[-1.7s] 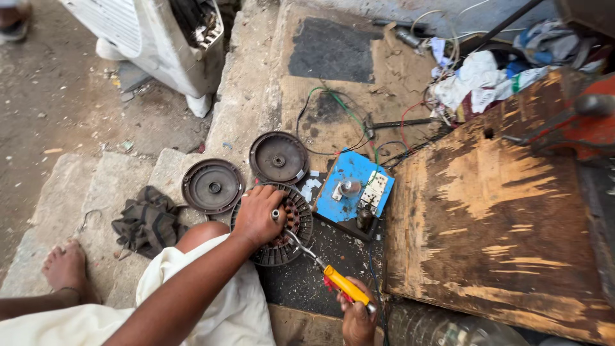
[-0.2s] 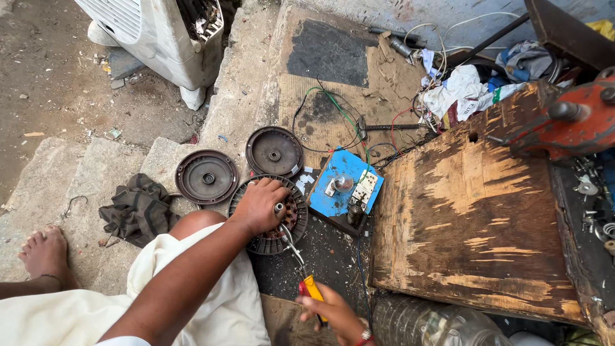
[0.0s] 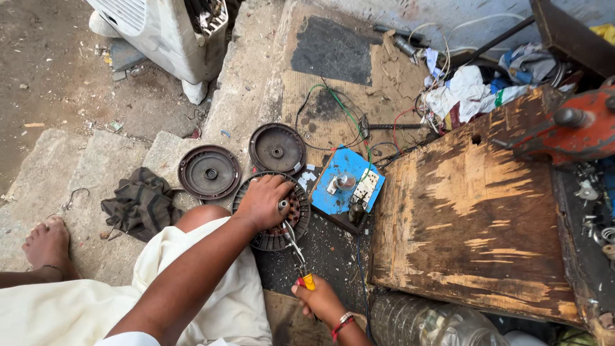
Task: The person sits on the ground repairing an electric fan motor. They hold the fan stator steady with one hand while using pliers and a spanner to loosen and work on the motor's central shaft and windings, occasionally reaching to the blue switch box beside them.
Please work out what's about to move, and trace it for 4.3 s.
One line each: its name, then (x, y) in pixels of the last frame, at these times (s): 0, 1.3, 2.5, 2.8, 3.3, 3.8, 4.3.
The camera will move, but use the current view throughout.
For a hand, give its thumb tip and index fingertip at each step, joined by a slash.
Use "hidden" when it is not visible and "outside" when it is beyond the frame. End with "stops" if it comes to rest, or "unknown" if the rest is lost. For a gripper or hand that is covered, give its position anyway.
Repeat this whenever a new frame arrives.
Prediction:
yellow and red handled cutting pliers: (304, 269) (301, 275) (327, 259) (329, 260) (317, 298) (325, 286) (329, 277)
left hand: (289, 204)/(294, 183) (285, 201)/(284, 183) (289, 225)/(296, 204) (299, 219)/(298, 205) (305, 222)/(302, 194) (298, 221)/(295, 206) (298, 219)/(293, 205)
right hand: (294, 289)/(298, 289) (291, 291)/(297, 297) (320, 275)/(339, 288) (323, 277)/(337, 283) (314, 316)/(316, 323) (319, 302)/(324, 306) (324, 293)/(338, 292)

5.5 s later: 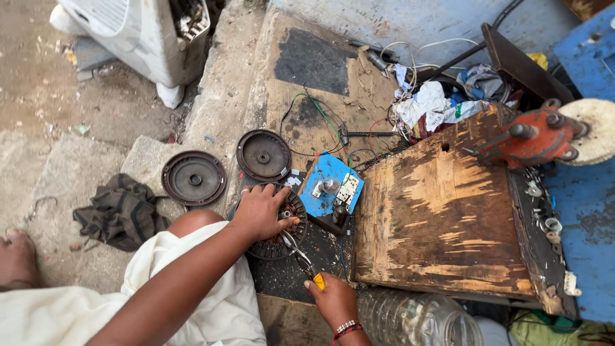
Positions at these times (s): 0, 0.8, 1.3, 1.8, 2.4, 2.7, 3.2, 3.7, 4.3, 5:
yellow and red handled cutting pliers: (310, 272) (302, 281) (311, 270) (309, 267) (305, 267) (301, 267) (307, 267) (321, 245) (321, 252) (320, 239)
left hand: (295, 224)/(286, 189) (295, 218)/(292, 197) (297, 217)/(291, 197) (294, 212)/(287, 191) (291, 209)/(287, 194) (290, 207)/(288, 194) (288, 211)/(288, 195) stops
right hand: (305, 282)/(319, 284) (293, 291)/(301, 301) (306, 280)/(319, 282) (302, 280)/(318, 286) (295, 275)/(302, 281) (292, 276)/(304, 279) (300, 279)/(304, 286) (321, 261)/(333, 256) (315, 265)/(326, 265) (314, 253)/(332, 249)

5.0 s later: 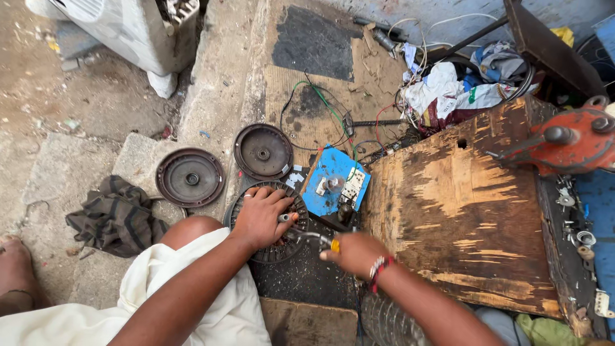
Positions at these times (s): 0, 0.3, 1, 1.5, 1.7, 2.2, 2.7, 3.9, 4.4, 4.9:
yellow and red handled cutting pliers: (327, 243) (325, 219) (322, 250) (330, 239) (334, 264) (320, 277) (320, 278) (317, 274) (315, 271) (316, 265)
right hand: (321, 258)/(339, 252) (329, 236)/(340, 222) (313, 261)/(325, 260) (326, 253)/(340, 245) (325, 277)/(335, 279) (312, 286)/(323, 273) (311, 287)/(323, 274) (310, 283)/(320, 273) (307, 277)/(319, 269) (310, 273)/(321, 274)

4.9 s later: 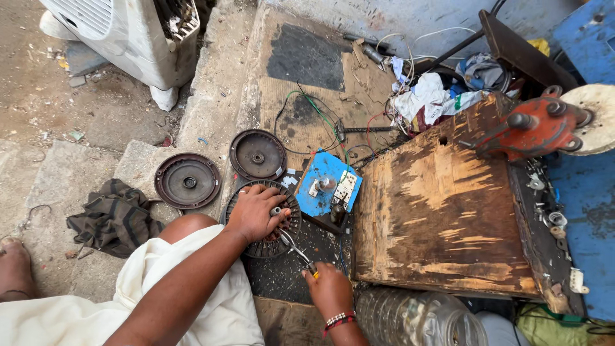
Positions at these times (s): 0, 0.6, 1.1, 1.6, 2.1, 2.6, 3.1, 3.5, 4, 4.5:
yellow and red handled cutting pliers: (310, 266) (304, 271) (312, 266) (325, 242) (307, 201) (333, 231) (320, 266) (321, 218) (325, 219) (312, 262)
left hand: (292, 210)/(286, 194) (291, 209)/(286, 194) (291, 211)/(286, 195) (293, 215)/(286, 195) (295, 224)/(290, 201) (297, 222)/(290, 201) (295, 220)/(289, 199) (298, 223)/(289, 196) (298, 222)/(289, 197) (289, 216)/(282, 194)
right hand: (304, 274)/(316, 275) (297, 290)/(303, 290) (303, 277)/(315, 262) (324, 258)/(341, 250) (312, 222)/(326, 205) (335, 248)/(348, 238) (314, 273)/(326, 276) (325, 234)/(337, 218) (327, 239)/(338, 220) (303, 267)/(315, 275)

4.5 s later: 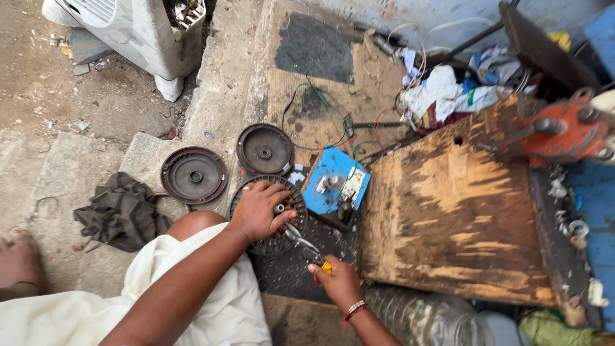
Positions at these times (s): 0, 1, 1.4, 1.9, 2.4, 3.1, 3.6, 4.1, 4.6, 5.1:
yellow and red handled cutting pliers: (318, 259) (327, 211) (322, 262) (307, 276) (316, 270) (323, 261) (328, 249) (318, 258) (332, 242) (309, 195)
right hand: (309, 264)/(321, 273) (328, 228)/(340, 212) (315, 283)/(322, 266) (307, 295)/(308, 283) (318, 287)/(323, 277) (323, 272)/(327, 259) (334, 260)/(337, 248) (315, 266)/(318, 259) (329, 255)/(342, 243) (318, 215)/(329, 199)

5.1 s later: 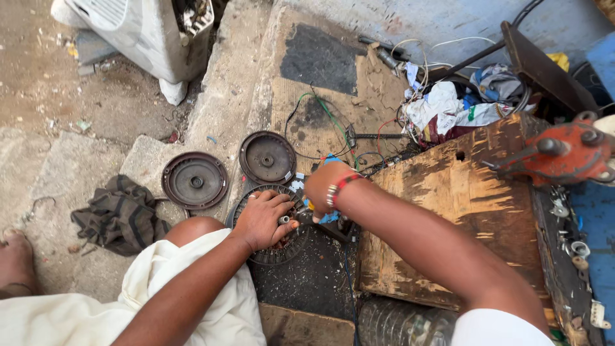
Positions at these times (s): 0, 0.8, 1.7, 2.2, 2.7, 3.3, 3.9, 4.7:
yellow and red handled cutting pliers: (309, 206) (321, 264) (300, 204) (322, 264) (327, 221) (332, 231) (312, 270) (318, 255)
left hand: (301, 224)/(294, 200) (296, 217)/(290, 197) (305, 233)/(298, 196) (300, 225)/(291, 195) (302, 230)/(291, 193) (302, 223)/(291, 190) (296, 220)/(288, 191) (291, 216)/(285, 193)
right hand: (318, 226)/(329, 210) (313, 273)/(326, 268) (311, 215)/(311, 193) (311, 272)/(327, 271) (328, 234)/(342, 218) (338, 248)/(350, 228) (316, 287)/(315, 285) (316, 267)/(324, 261)

